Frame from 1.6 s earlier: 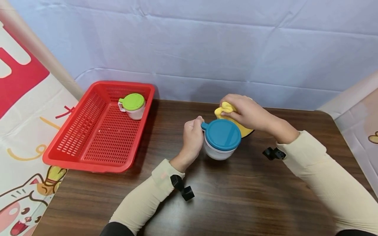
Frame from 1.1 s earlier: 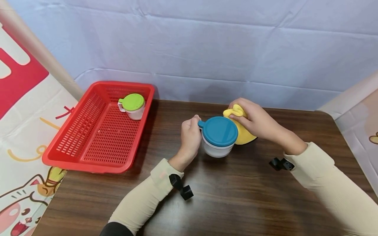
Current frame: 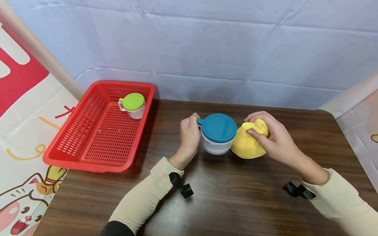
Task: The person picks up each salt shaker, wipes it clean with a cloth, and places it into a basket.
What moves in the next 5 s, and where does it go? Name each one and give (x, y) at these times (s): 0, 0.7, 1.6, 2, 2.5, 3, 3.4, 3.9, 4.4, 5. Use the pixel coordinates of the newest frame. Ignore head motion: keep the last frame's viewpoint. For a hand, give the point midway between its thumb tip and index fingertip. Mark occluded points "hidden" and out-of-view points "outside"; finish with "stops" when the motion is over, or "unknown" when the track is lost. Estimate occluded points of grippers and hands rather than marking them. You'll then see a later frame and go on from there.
salt shaker with blue lid: (218, 133) (218, 134) (219, 132) (219, 132) (220, 133) (219, 133) (219, 134) (220, 137) (223, 140) (225, 140)
yellow cloth: (249, 140) (246, 145) (246, 140) (245, 138) (245, 133) (243, 128) (241, 126) (237, 123) (232, 119) (234, 119)
left hand: (201, 122) (202, 122) (202, 123) (202, 123) (202, 124) (200, 123) (200, 123) (203, 124) (206, 126) (207, 127)
right hand: (253, 129) (247, 135) (246, 128) (245, 123) (242, 119) (237, 113) (232, 111) (224, 110) (217, 116) (220, 115)

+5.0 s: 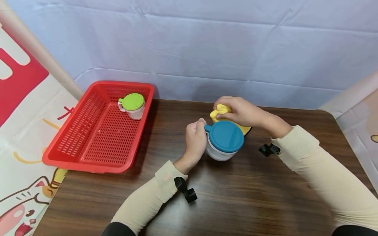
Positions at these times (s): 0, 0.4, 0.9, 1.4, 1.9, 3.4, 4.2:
salt shaker with blue lid: (224, 140) (222, 138) (218, 137) (214, 136) (213, 136) (201, 144) hidden
yellow cloth: (233, 119) (238, 125) (253, 130) (284, 139) (277, 154) (276, 153) hidden
left hand: (207, 127) (204, 126) (200, 126) (197, 125) (196, 125) (185, 133) unknown
right hand: (219, 115) (227, 115) (246, 118) (267, 133) (259, 146) (255, 149) unknown

